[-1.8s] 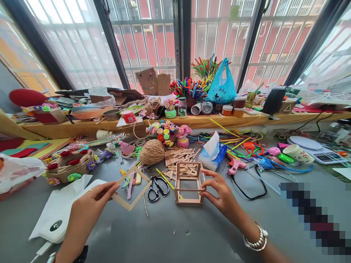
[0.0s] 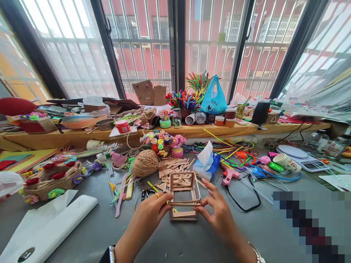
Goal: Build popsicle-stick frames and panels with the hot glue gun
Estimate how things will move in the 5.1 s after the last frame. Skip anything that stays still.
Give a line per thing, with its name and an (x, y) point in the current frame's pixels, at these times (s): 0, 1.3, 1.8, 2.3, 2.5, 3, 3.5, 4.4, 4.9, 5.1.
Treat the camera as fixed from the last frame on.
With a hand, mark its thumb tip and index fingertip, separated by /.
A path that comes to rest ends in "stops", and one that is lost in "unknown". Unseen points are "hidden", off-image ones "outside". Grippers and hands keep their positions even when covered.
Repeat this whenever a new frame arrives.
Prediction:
flat square popsicle-stick frame: (184, 210) (189, 223) (189, 223) (191, 224) (192, 226) (190, 219) (190, 217) (181, 216) (151, 210) (158, 218)
popsicle-stick cube frame: (184, 195) (189, 210) (191, 207) (191, 212) (192, 214) (192, 203) (195, 203) (197, 204) (198, 188) (203, 177)
left hand: (169, 204)/(173, 199) (169, 216)/(176, 217) (190, 218)/(189, 222) (192, 210)/(193, 216) (196, 209)/(197, 213) (200, 217)/(193, 222) (199, 216)/(188, 226) (181, 202)/(182, 199) (139, 194)/(139, 194) (151, 201)/(148, 203)
right hand: (197, 206)/(201, 209) (199, 215)/(199, 218) (197, 220)/(197, 217) (199, 219)/(196, 217) (201, 221)/(198, 221) (197, 222)/(198, 224) (195, 224)/(199, 223) (204, 207)/(200, 209) (216, 192)/(209, 193) (221, 191)/(214, 191)

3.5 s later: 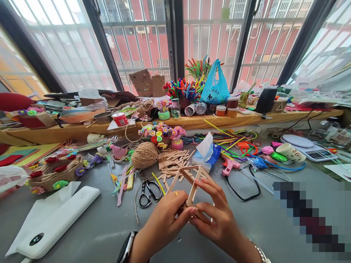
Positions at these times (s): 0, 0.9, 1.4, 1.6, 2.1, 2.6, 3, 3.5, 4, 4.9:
flat square popsicle-stick frame: (186, 208) (177, 208) (148, 202) (157, 208) (183, 192) (181, 192) (179, 190) (185, 192) (183, 196) (207, 188)
popsicle-stick cube frame: (191, 195) (194, 196) (195, 180) (200, 170) (188, 195) (190, 194) (186, 194) (192, 194) (200, 191) (213, 182)
left hand: (195, 208)/(184, 217) (177, 194)/(179, 192) (135, 187)/(136, 186) (149, 193)/(147, 194) (165, 179)/(171, 177) (166, 180)/(174, 176) (165, 180)/(166, 185) (171, 184)/(174, 185) (172, 193)/(176, 191) (192, 182)/(195, 182)
right hand: (192, 215)/(195, 214) (201, 199)/(197, 200) (214, 184)/(207, 185) (219, 183)/(212, 183) (211, 205)/(205, 211) (214, 202)/(204, 204) (216, 190)/(200, 188) (200, 185)/(195, 194) (202, 184)/(196, 193) (203, 198)/(202, 201)

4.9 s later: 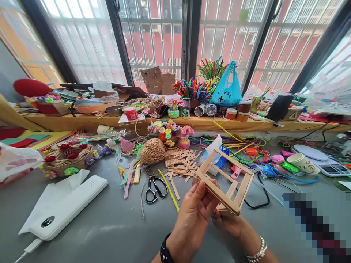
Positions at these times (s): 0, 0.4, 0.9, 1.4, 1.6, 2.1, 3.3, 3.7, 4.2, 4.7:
flat square popsicle-stick frame: (218, 190) (216, 186) (207, 174) (197, 182) (196, 186) (201, 208) (195, 173) stops
popsicle-stick cube frame: (225, 184) (220, 183) (212, 180) (210, 183) (207, 187) (210, 209) (196, 180) stops
left hand: (204, 182)/(207, 182) (201, 180)/(204, 182) (191, 174)/(195, 172) (183, 183)/(189, 181) (184, 185)/(189, 184) (187, 198)/(187, 197) (183, 184)/(180, 164) (194, 191)/(184, 161) (193, 188)/(186, 162) (192, 186)/(182, 160)
right hand: (213, 199)/(211, 203) (211, 200)/(207, 204) (204, 190)/(203, 199) (212, 183)/(209, 195) (212, 183)/(208, 192) (210, 186)/(204, 188) (209, 174)/(204, 165) (212, 172)/(205, 165) (211, 173)/(204, 165) (211, 177)/(208, 168)

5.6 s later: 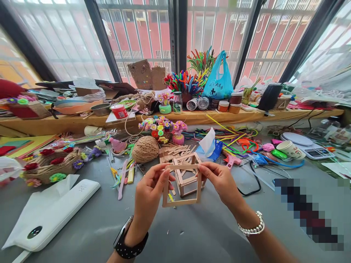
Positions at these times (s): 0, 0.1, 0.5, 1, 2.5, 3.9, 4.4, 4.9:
flat square popsicle-stick frame: (182, 186) (180, 187) (192, 165) (190, 168) stops
blue tissue pack: (210, 151) (210, 151) (210, 151) (210, 151) (210, 151) (205, 148) (199, 131) (198, 133)
left hand: (168, 171)/(168, 164) (169, 169)/(169, 165) (174, 174)/(165, 155) (189, 181)/(177, 154) (183, 180)/(178, 154) (180, 186)/(172, 156) (182, 187)/(174, 157) unknown
right hand: (199, 167)/(195, 171) (201, 168)/(197, 177) (209, 160)/(209, 158) (203, 166)/(200, 162) (201, 177)/(199, 160) (207, 156)/(207, 155) (205, 133)/(201, 129) (240, 163)/(234, 159)

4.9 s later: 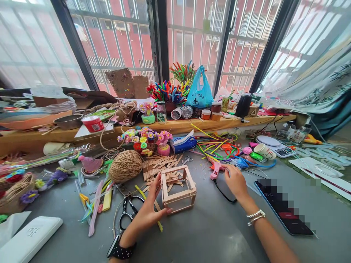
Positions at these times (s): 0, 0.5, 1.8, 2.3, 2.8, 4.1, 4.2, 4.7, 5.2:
pink hot glue gun: (217, 169) (218, 169) (216, 166) (214, 169) (211, 167) (213, 161) (213, 162) (211, 169) (206, 169)
right hand: (227, 171)/(220, 167) (221, 178)/(214, 173) (213, 164)/(219, 171) (213, 174)/(215, 177) (212, 174)/(211, 171) (210, 172)/(213, 171) (209, 172)/(214, 170) (210, 175)/(214, 173) (204, 172)/(206, 170)

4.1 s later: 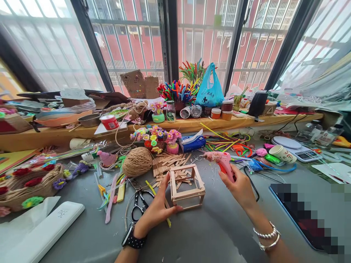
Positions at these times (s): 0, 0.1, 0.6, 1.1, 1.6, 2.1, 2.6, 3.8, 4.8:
flat square popsicle-stick frame: (187, 182) (187, 182) (188, 184) (184, 181) (161, 170) (153, 167) (179, 175) (186, 178) (186, 178)
popsicle-stick cube frame: (187, 188) (187, 188) (188, 191) (184, 189) (162, 179) (154, 177) (180, 186) (186, 185) (186, 185)
pink hot glue gun: (223, 161) (223, 161) (220, 169) (214, 169) (222, 173) stops
single wooden popsicle stick: hidden hidden hidden hidden hidden (189, 173) (197, 166) (196, 155) (172, 190)
right hand: (220, 172)/(223, 171) (218, 171)/(223, 170) (219, 175)/(223, 173) (213, 171)/(215, 169) (185, 175)/(184, 174) (196, 174)/(195, 175) (202, 169)/(201, 171) (206, 159)/(205, 160) (181, 188)/(180, 192)

